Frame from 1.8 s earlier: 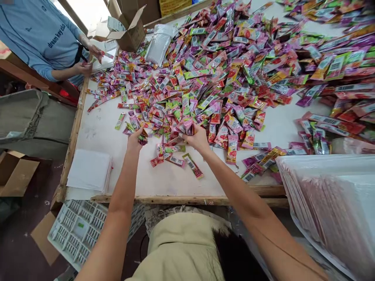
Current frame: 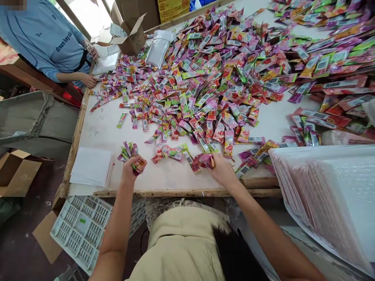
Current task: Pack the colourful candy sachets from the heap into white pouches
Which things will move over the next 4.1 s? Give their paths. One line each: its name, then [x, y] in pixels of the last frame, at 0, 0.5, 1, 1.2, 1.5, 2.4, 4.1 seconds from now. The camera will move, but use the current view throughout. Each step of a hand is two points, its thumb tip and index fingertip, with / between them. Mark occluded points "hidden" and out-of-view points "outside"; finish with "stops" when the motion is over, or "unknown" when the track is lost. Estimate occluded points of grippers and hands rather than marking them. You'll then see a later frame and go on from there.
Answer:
bunch of colourful candy sachets: [203, 162] [216, 168] [211, 139] [220, 141] [205, 155] [177, 142] [187, 126]
bunch of colourful candy sachets: [132, 158] [141, 166] [154, 145] [155, 145] [144, 149] [137, 165] [146, 159]
left hand: [139, 156]/[139, 158] [150, 167]/[147, 167] [161, 149]/[156, 146] [159, 149]/[155, 146] [153, 149]/[149, 148] [145, 165]/[143, 162] [156, 159]/[151, 155]
right hand: [209, 165]/[208, 160] [215, 173]/[220, 172] [213, 146]/[216, 140] [217, 148]/[221, 144] [203, 160]/[207, 158] [180, 149]/[181, 141] [180, 136]/[184, 129]

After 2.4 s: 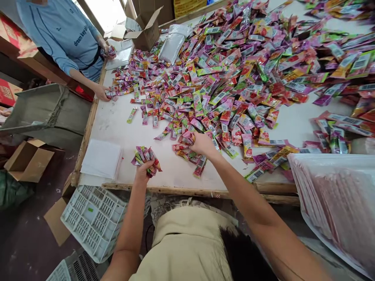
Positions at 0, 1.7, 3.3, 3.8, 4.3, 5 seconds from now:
bunch of colourful candy sachets: [187, 140] [199, 124] hidden hidden [194, 176] [183, 163]
bunch of colourful candy sachets: [146, 160] [156, 155] hidden hidden hidden hidden
white bubble pouch: [366, 215] hidden outside outside [283, 193] [151, 160]
left hand: [154, 161]/[152, 158] [165, 156]/[160, 152] outside unknown
right hand: [189, 147]/[190, 139] [192, 134]/[196, 127] unknown

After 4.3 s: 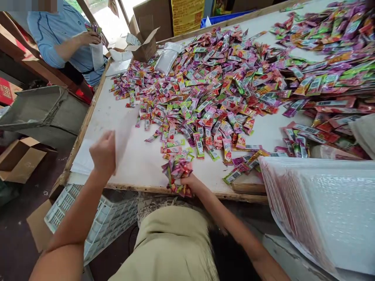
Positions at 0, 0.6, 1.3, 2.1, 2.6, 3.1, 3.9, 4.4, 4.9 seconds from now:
bunch of colourful candy sachets: [178, 175] [170, 164] [165, 159] [176, 167] [172, 168] [169, 174] [164, 183] [163, 198] [165, 203]
white bubble pouch: [238, 182] [135, 154] [135, 154] [152, 129] [156, 133] [142, 151] [150, 155] [159, 165] [156, 170]
right hand: [177, 180]/[176, 173] [175, 172]/[174, 164] [169, 161]/[171, 155] [169, 160]/[172, 156] [169, 162]/[169, 162] [164, 184]/[161, 174] [167, 174]/[168, 167] [168, 198]/[173, 174] [179, 210]/[173, 200]

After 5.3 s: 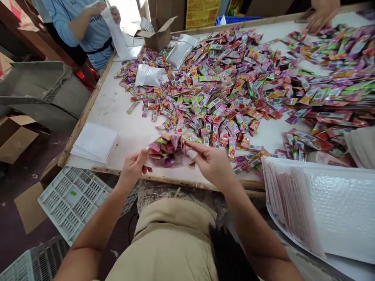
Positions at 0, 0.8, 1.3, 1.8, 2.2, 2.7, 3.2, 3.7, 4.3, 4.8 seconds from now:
bunch of colourful candy sachets: [167, 148] [167, 148] [193, 176] hidden hidden hidden hidden hidden hidden hidden
white bubble pouch: [169, 154] [170, 154] [204, 168] [187, 140] [188, 142] [188, 145] stops
thin adhesive backing strip: hidden hidden hidden [191, 117] [192, 118] [254, 114] [247, 134] [242, 147] [241, 164] hidden
left hand: [147, 151]/[147, 170] [141, 148]/[139, 173] [188, 154]/[188, 152] [178, 133]/[176, 136] [177, 132]/[176, 128] [178, 137]/[175, 132] [182, 140]/[180, 136] stops
right hand: [189, 153]/[182, 144] [186, 138]/[182, 133] [192, 115]/[179, 112] [199, 134]/[201, 130] [203, 127]/[208, 121] [254, 112]/[244, 115] unknown

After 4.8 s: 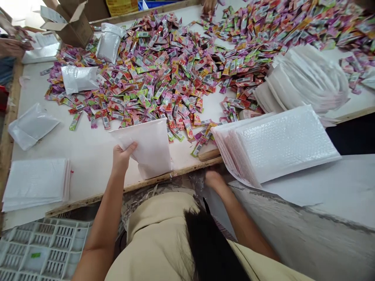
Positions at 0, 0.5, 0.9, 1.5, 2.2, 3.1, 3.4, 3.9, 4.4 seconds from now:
white bubble pouch: [148, 148] [152, 149] [156, 156] [156, 159] [73, 91] [74, 100] stops
handful of colourful candy sachets: hidden hidden hidden hidden hidden [121, 127] [132, 125] [145, 128] [94, 136]
handful of colourful candy sachets: hidden hidden hidden hidden hidden [174, 140] [165, 154] [156, 120] [167, 109]
left hand: [138, 143]/[136, 140] [141, 143]/[139, 141] [137, 143]/[140, 139] [137, 150]/[139, 151] [71, 114]/[76, 116] [128, 124]/[122, 125] [136, 123]/[133, 123] [151, 129]/[146, 129] [104, 132]/[97, 132]
right hand: [198, 174]/[200, 177] [158, 139]/[160, 134] [168, 133]/[165, 132] [173, 152]/[164, 140] [176, 149]/[171, 145] [168, 142]/[172, 137] [168, 157]/[170, 157] [155, 123]/[158, 120] [160, 114]/[163, 110]

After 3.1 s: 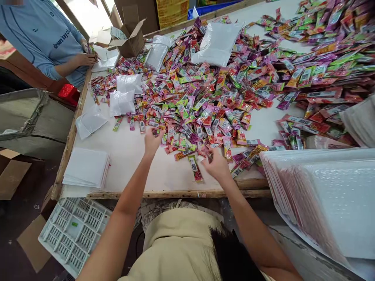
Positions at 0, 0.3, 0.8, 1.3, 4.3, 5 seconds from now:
handful of colourful candy sachets: [156, 132] [166, 131] [179, 136] [131, 136] [138, 125] [129, 132]
handful of colourful candy sachets: [208, 155] [195, 167] [191, 129] [208, 121] [201, 126] [223, 120]
left hand: [162, 130]/[157, 130] [170, 129]/[167, 129] [184, 138]/[179, 136] [140, 134]/[134, 133] [144, 128]/[140, 127] [140, 135]/[136, 133]
right hand: [201, 155]/[206, 151] [197, 171]/[200, 171] [190, 132]/[193, 130] [198, 125]/[202, 120] [195, 130]/[201, 131] [210, 126]/[209, 125]

